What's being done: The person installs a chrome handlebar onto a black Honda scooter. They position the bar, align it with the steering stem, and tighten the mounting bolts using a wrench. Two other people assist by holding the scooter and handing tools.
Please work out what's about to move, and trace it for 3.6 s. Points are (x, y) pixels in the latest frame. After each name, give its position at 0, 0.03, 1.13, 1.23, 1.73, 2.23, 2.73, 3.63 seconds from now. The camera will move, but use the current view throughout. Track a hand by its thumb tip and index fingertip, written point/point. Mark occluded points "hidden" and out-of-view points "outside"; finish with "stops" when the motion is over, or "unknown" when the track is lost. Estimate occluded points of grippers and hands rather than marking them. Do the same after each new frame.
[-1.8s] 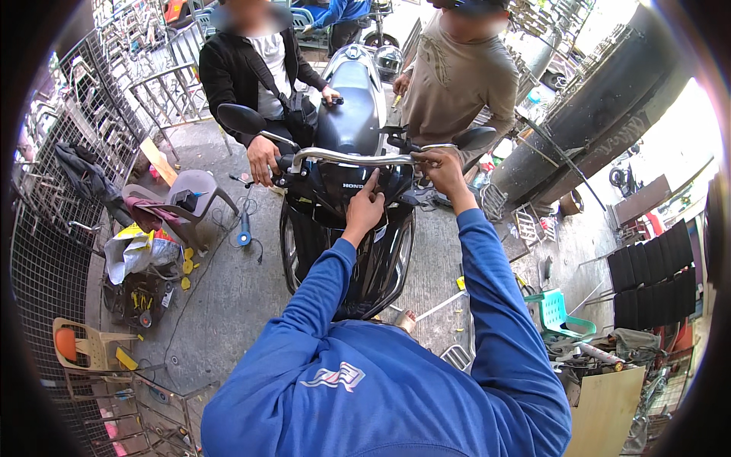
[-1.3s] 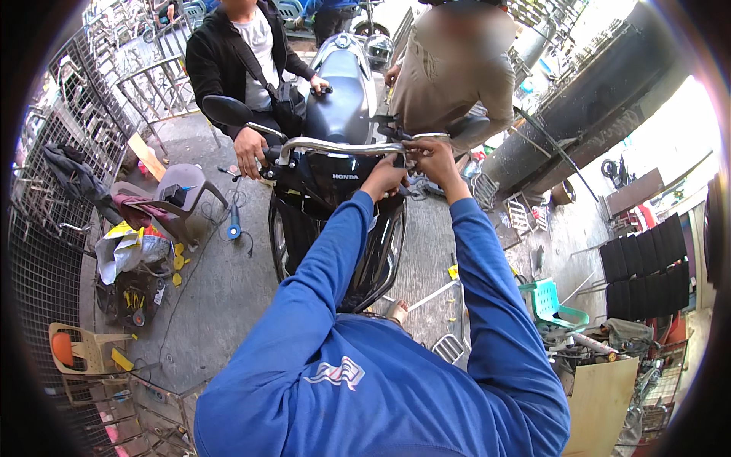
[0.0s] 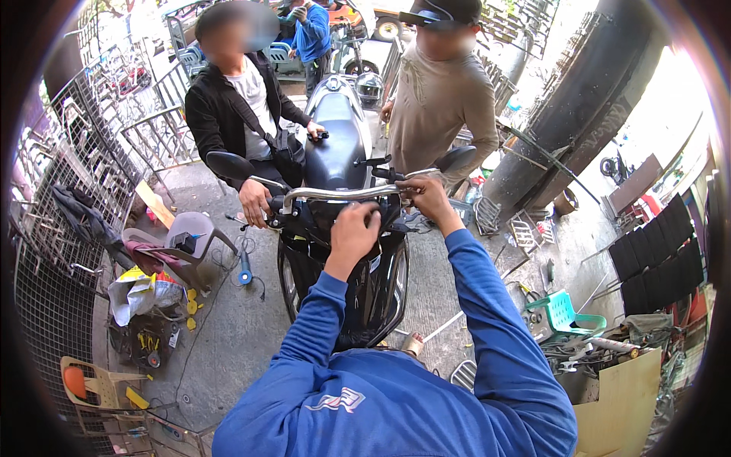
left hand: (376, 215)/(375, 205) (372, 208)/(369, 199) (365, 187)/(358, 178) (333, 185)/(329, 176) (287, 200)/(285, 190) stops

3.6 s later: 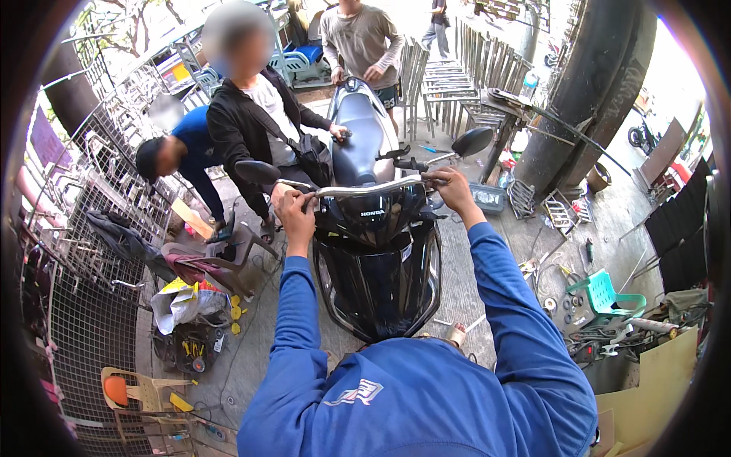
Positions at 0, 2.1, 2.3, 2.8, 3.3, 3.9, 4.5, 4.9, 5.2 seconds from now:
curved chrome handlebar tube: (365, 190) (372, 185) (376, 187) (364, 231) (292, 262) (295, 284) (304, 284) (304, 282) (302, 288)
left hand: (314, 199)/(312, 193) (376, 194)/(375, 183) (375, 195)/(374, 184) (334, 247)/(331, 236) (276, 288)/(270, 281) (280, 309)/(274, 301) (285, 308)/(280, 298) stops
right hand: (429, 183)/(424, 175) (442, 164)/(444, 169) (454, 196)/(451, 199) (457, 277)/(455, 282) (416, 174)/(430, 162) (417, 163)/(418, 162) (416, 165)/(420, 161) (418, 166)/(420, 167) (413, 165)/(414, 160)

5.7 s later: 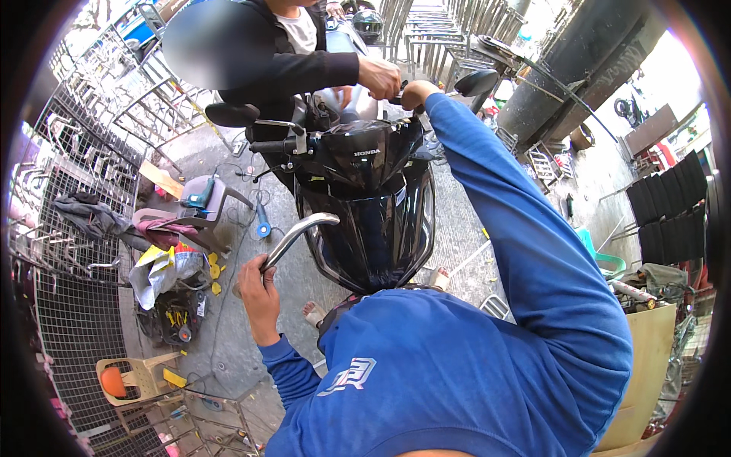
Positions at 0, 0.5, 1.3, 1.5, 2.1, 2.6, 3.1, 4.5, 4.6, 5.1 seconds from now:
curved chrome handlebar tube: (287, 239) (288, 243) (274, 239) (272, 236) (287, 245) (295, 250) (286, 252) (425, 239) (468, 231) (512, 258)
left hand: (270, 268)/(264, 257) (271, 271)/(266, 260) (261, 266)/(254, 257) (259, 267)/(253, 258) (272, 274)/(266, 263) (281, 281)/(274, 271) (274, 281)/(267, 271) (399, 253)/(410, 235) (454, 243)/(466, 224) (500, 225)/(498, 211)
right hand: (406, 108)/(413, 105) (401, 102)/(402, 101) (407, 101)/(409, 94) (407, 101)/(407, 95) (410, 103)/(411, 99) (405, 96)/(407, 98) (407, 94)/(410, 107) (455, 238)/(448, 225) (487, 247)/(487, 235) (518, 273)/(520, 271)

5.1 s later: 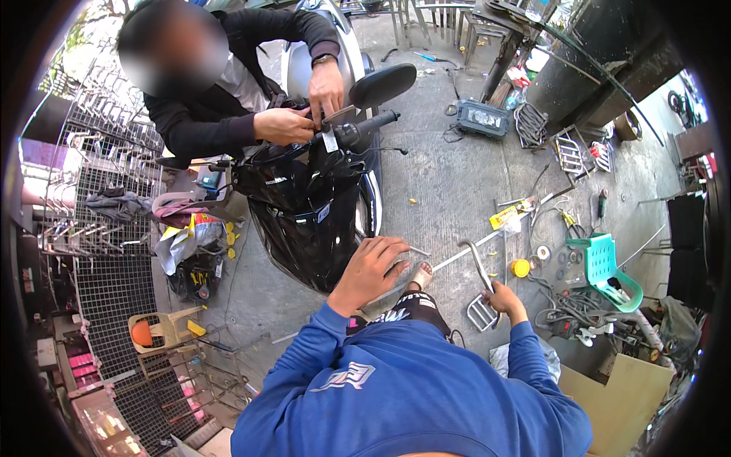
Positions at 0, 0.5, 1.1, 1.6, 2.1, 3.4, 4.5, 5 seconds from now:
curved chrome handlebar tube: (482, 274) (498, 287) (517, 266) (532, 204) (520, 182) (483, 121) (523, 167) (507, 160)
left hand: (406, 265)/(406, 249) (357, 281)/(352, 271) (368, 226)/(363, 224) (416, 188)/(408, 194) (368, 149)/(367, 166) (398, 173)/(402, 185) (424, 206)/(419, 206) (417, 204)/(412, 210)
right hand: (482, 294)/(490, 290) (492, 302)/(497, 310) (514, 276)/(519, 283) (529, 217)/(532, 227) (519, 192)/(525, 202) (490, 131)/(499, 138) (522, 178)/(533, 187) (520, 176)/(525, 178)

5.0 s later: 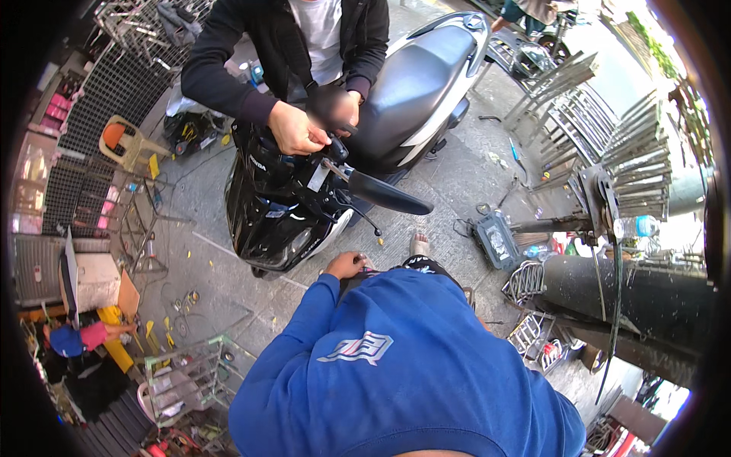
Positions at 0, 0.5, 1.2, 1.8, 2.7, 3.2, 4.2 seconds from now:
curved chrome handlebar tube: (471, 297) (498, 239) (487, 230) (492, 246) (438, 304) (403, 303) (256, 153)
left hand: (365, 262)/(359, 261) (383, 254)/(375, 256) (384, 271)/(378, 276) (373, 276)/(364, 282) (289, 283)/(287, 276) (243, 259)/(247, 250) (226, 120)/(231, 109)
right hand: (465, 319)/(468, 322) (496, 254)/(503, 259) (484, 238)/(492, 243) (490, 258)/(497, 266) (436, 316)/(446, 315) (400, 322)/(412, 320) (292, 193)/(297, 177)

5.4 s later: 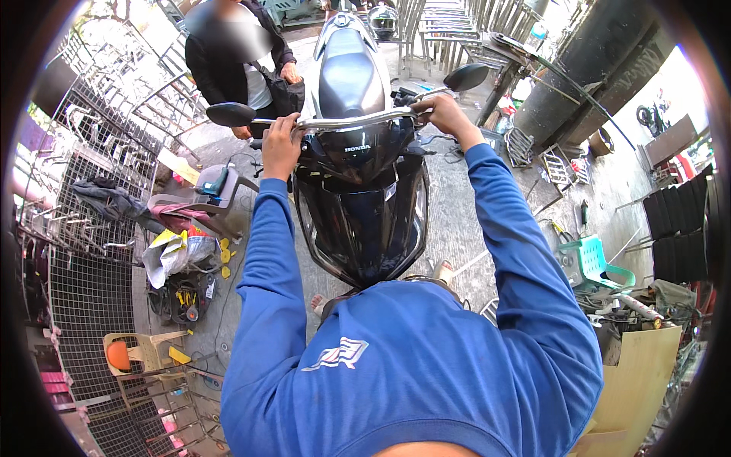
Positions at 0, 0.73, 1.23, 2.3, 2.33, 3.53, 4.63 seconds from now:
curved chrome handlebar tube: (359, 121) (356, 122) (360, 121) (356, 123) (355, 123) (362, 136) (364, 139)
left hand: (303, 131)/(301, 116) (355, 121)/(308, 120) (353, 124)/(306, 124) (347, 125)/(299, 125) (345, 125)/(298, 126) (294, 137)/(289, 139) (293, 139)/(287, 141)
right hand: (421, 120)/(410, 106) (423, 117)/(418, 105) (419, 118)/(416, 107) (414, 114)/(411, 107) (413, 114)/(410, 107) (417, 131)/(407, 118) (418, 131)/(412, 124)

